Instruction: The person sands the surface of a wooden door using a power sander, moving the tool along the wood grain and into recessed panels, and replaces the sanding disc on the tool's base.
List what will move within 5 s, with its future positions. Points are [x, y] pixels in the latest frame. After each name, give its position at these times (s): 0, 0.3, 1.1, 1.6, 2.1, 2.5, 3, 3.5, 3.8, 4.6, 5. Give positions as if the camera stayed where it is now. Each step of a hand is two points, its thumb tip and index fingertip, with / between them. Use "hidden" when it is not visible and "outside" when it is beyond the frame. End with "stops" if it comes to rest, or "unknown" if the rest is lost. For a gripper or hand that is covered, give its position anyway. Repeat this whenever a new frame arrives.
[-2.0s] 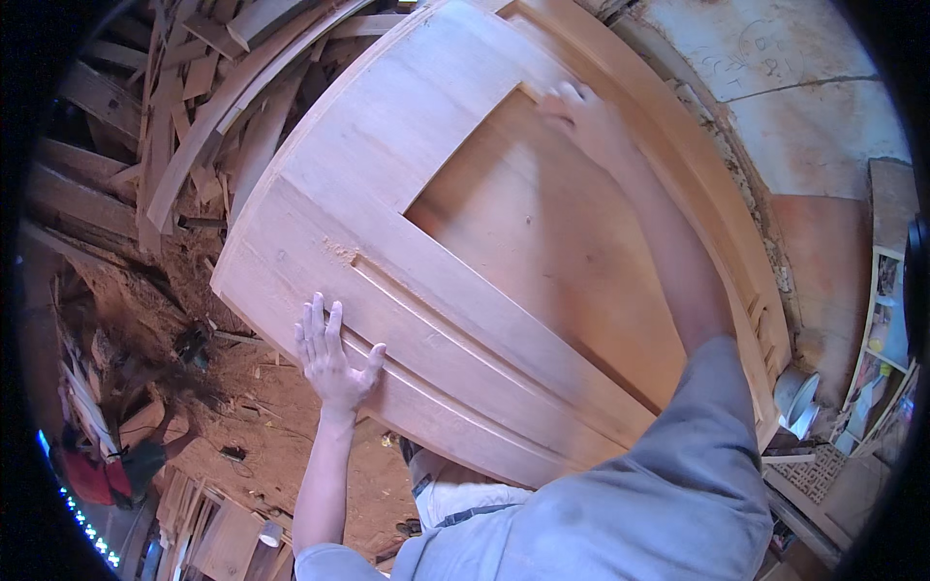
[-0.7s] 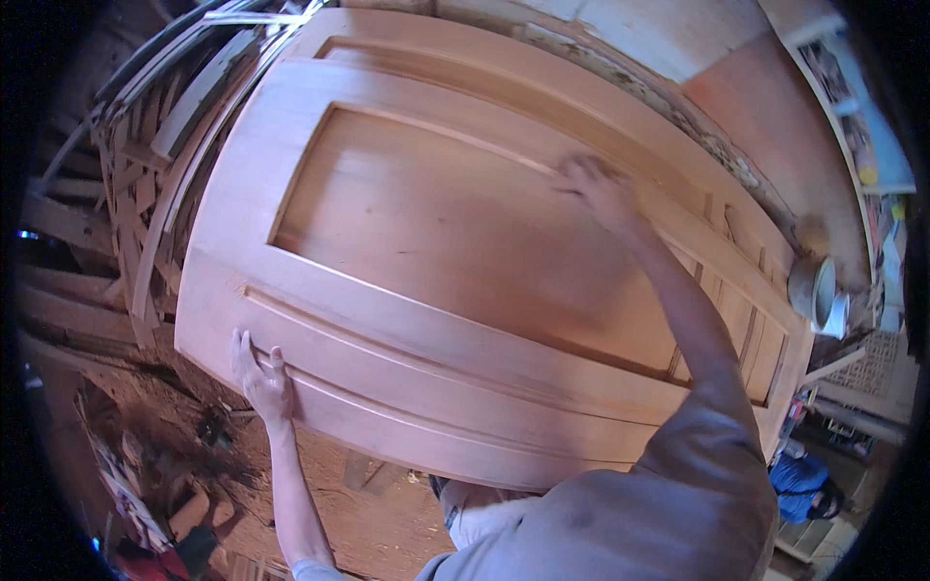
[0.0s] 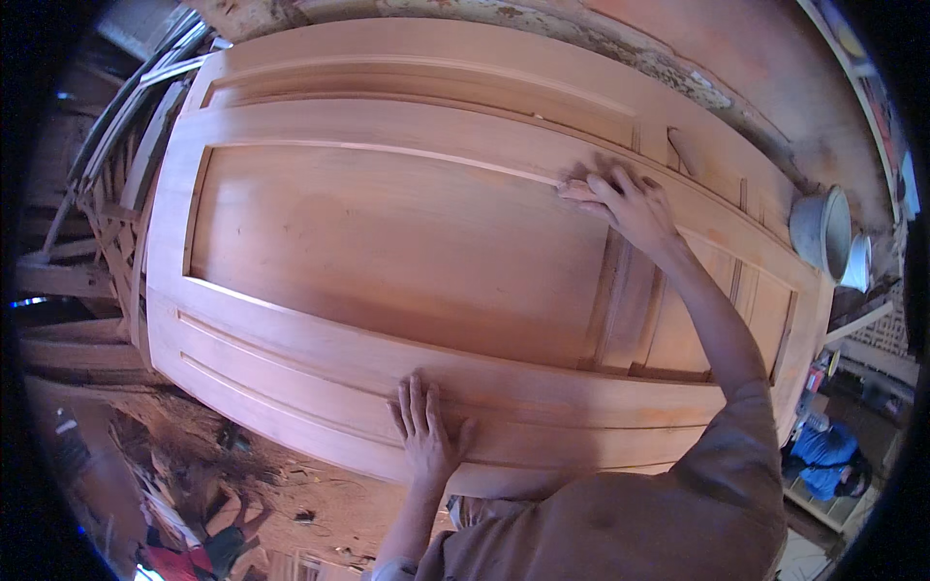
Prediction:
small brown sanding block: [575, 190] [518, 173] [756, 307] [580, 399] [484, 487] [465, 522] [528, 541] [629, 519] [653, 522] [775, 436] [787, 389]
left hand: [473, 420]/[432, 383] [477, 417]/[429, 376] [468, 416]/[426, 378] [482, 423]/[457, 396] [479, 501]/[473, 478] [470, 529]/[468, 505] [494, 551]/[502, 534] [567, 545]/[562, 529] [622, 523]/[623, 505] [710, 457]/[717, 442] [711, 454]/[716, 442]
right hand: [589, 208]/[595, 180] [531, 190]/[528, 167] [750, 312]/[756, 305] [604, 371]/[593, 351] [486, 503]/[486, 475] [467, 553]/[481, 516] [523, 552]/[527, 537] [636, 523]/[635, 509] [655, 528]/[653, 514] [773, 447]/[776, 440] [781, 404]/[783, 398]

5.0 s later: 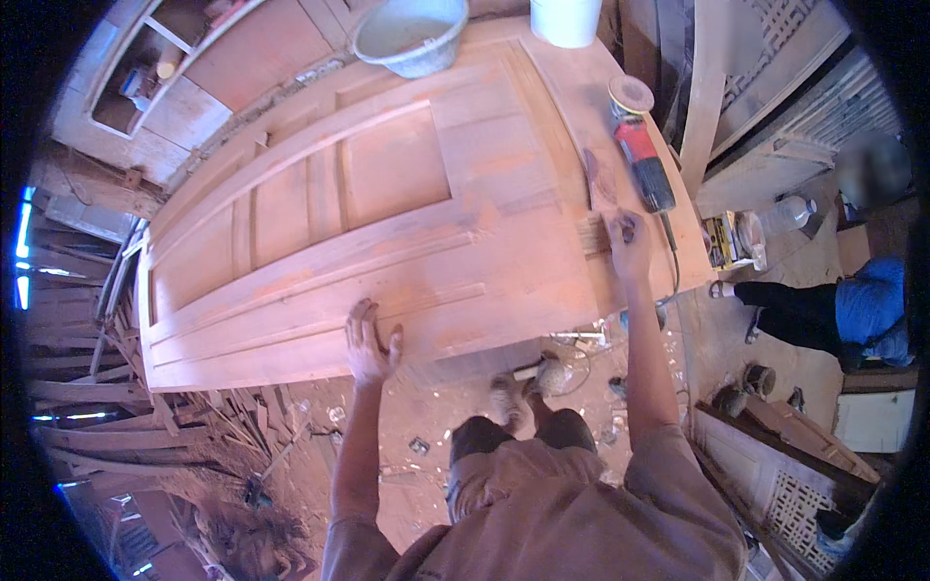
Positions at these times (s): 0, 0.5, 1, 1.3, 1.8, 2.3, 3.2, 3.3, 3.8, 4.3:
small brown sanding block: [602, 196] [596, 179] [717, 309] [714, 242] [707, 208] hidden hidden hidden hidden hidden
red and black power sander: [639, 151] [639, 151] [639, 151] [639, 151] [639, 151] [632, 144] [601, 382] [590, 399] [544, 425] [539, 367]
left hand: [398, 327]/[376, 306] [402, 329]/[381, 308] [387, 330]/[371, 314] [413, 324]/[396, 312] [499, 314]/[480, 298] [582, 357]/[566, 347] [478, 462]/[483, 450] [482, 444]/[494, 427] [444, 386]/[468, 372] [395, 379]/[441, 376]
right hand: [610, 219]/[620, 212] [593, 197]/[622, 188] [709, 328]/[725, 315] [714, 264]/[726, 241] [715, 219]/[720, 215] [613, 144]/[629, 127] [627, 382]/[595, 361] [620, 393]/[582, 376] [584, 372]/[526, 409] [548, 318]/[529, 361]

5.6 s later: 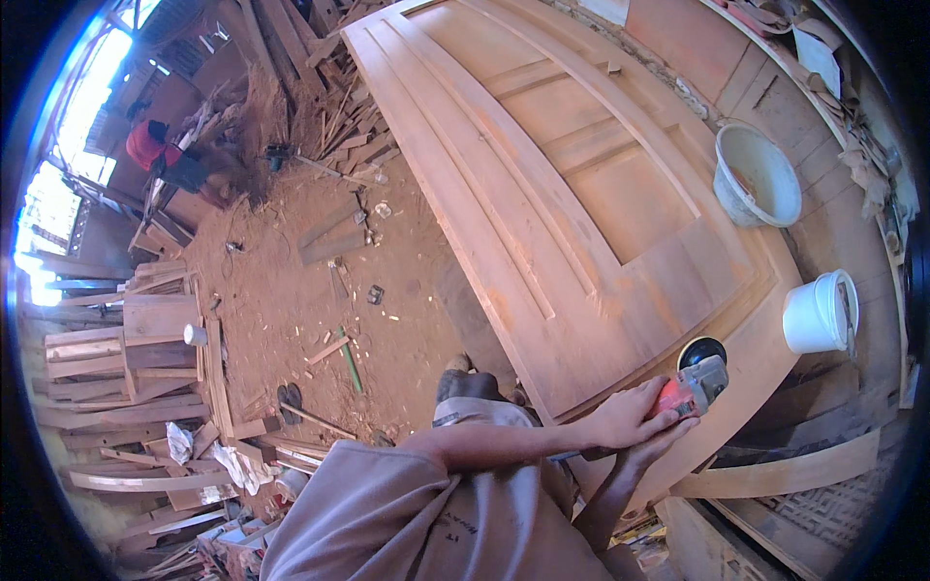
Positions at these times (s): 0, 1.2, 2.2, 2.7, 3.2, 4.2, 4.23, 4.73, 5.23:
red and black power sander: [677, 397] [580, 437] [529, 440] [520, 409] [491, 368] [451, 279] [449, 275] [418, 216] [399, 172]
left hand: [675, 416]/[667, 384] [618, 502]/[638, 470] [571, 474]/[577, 450] [565, 441]/[572, 418] [533, 389]/[545, 366] [480, 264]/[505, 255] [479, 261]/[503, 251] [437, 194]/[464, 189] [413, 147]/[436, 144]
right hand: [692, 422]/[704, 408] [604, 433]/[622, 429] [528, 440]/[556, 441] [518, 411]/[543, 411] [492, 372]/[515, 373] [455, 279]/[482, 281] [454, 275]/[481, 276] [423, 217]/[447, 220] [399, 174]/[427, 178]

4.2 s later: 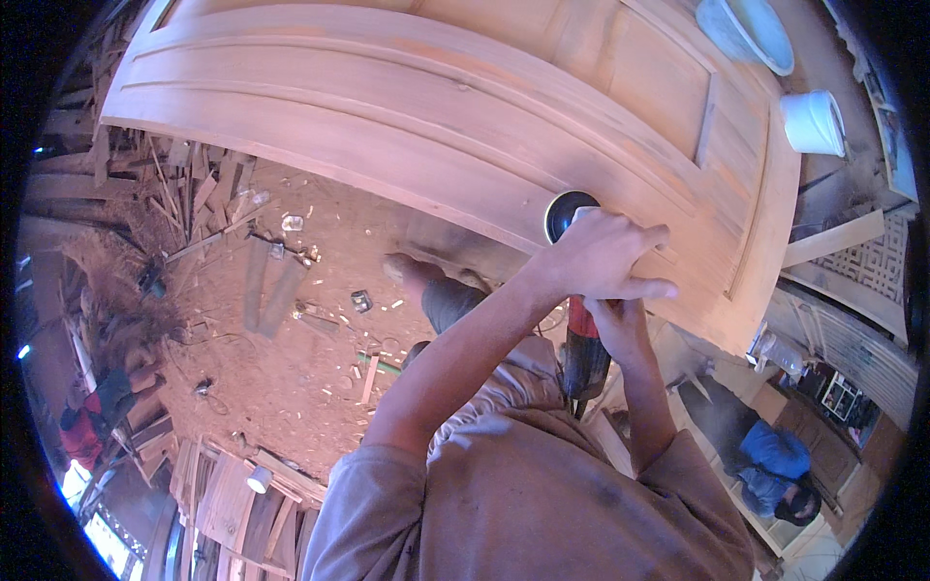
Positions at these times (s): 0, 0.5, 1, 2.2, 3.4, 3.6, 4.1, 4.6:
red and black power sander: [584, 299] [489, 262] [385, 217] [203, 147] [131, 129] [125, 125] [110, 118] [97, 118]
left hand: [671, 296]/[648, 247] [576, 251]/[560, 199] [442, 191]/[442, 146] [193, 110]/[221, 87] [125, 98]/[140, 89] [121, 94]/[133, 86] [114, 88]/[119, 83] [100, 94]/[105, 88]
right hand: [582, 292]/[595, 265] [492, 257]/[513, 230] [389, 221]/[423, 190] [210, 162]/[236, 140] [132, 142]/[151, 118] [125, 138]/[140, 123] [109, 126]/[122, 114] [96, 127]/[107, 112]

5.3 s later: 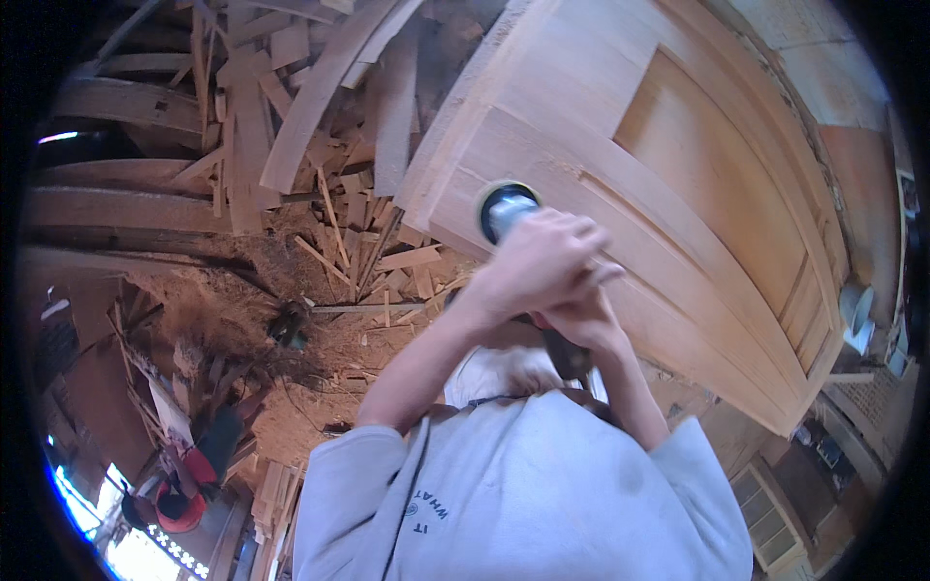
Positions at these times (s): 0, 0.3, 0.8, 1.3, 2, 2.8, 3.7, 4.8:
red and black power sander: [543, 288] [574, 283] [508, 253] [561, 314] [582, 317] [527, 236] [639, 311] [729, 378]
left hand: [610, 267]/[593, 243] [646, 279]/[609, 263] [562, 217]/[543, 216] [606, 307]/[586, 303] [643, 318]/[623, 301] [570, 188]/[550, 199] [691, 305]/[674, 296] [759, 373]/[747, 362]
right hand: [526, 294]/[538, 265] [567, 275]/[584, 247] [495, 251]/[506, 230] [536, 334]/[550, 305] [563, 318]/[576, 300] [498, 216]/[523, 200] [626, 300]/[640, 283] [729, 366]/[730, 351]

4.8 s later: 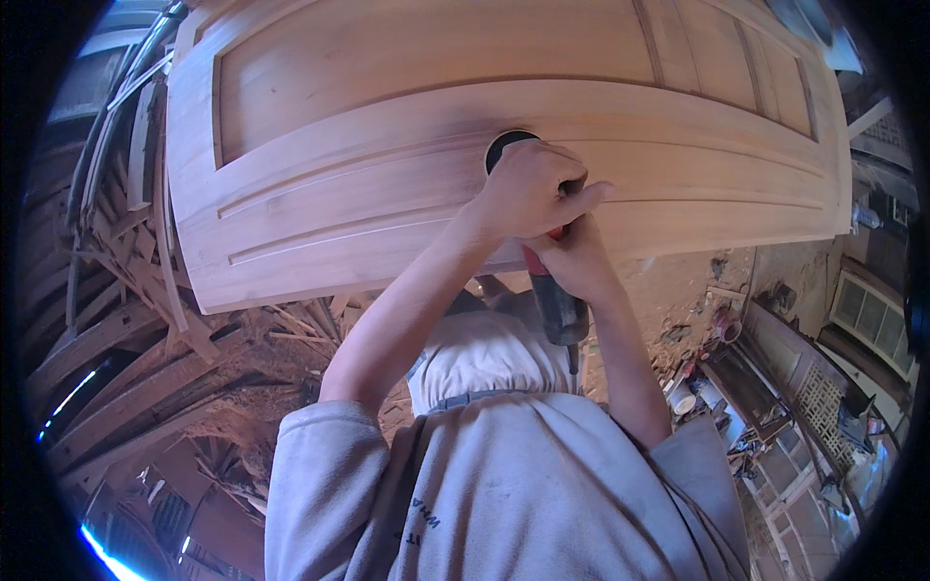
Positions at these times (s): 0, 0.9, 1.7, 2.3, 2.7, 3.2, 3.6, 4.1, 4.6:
red and black power sander: [543, 240] [687, 223] [774, 228] [805, 229] [822, 226] [837, 228] [842, 234] [862, 254] [834, 305]
left hand: [604, 192]/[560, 194] [742, 200]/[708, 190] [808, 207]/[782, 198] [831, 212]/[811, 203] [840, 208]/[823, 202] [852, 211]/[838, 207] [859, 220]/[846, 213] [868, 267]/[865, 263] [725, 353]/[720, 360]
right hand: [520, 225]/[540, 194] [684, 212]/[685, 182] [772, 214]/[762, 192] [803, 217]/[794, 200] [820, 216]/[813, 205] [836, 220]/[829, 214] [844, 224]/[836, 214] [863, 248]/[855, 240] [846, 303]/[836, 291]

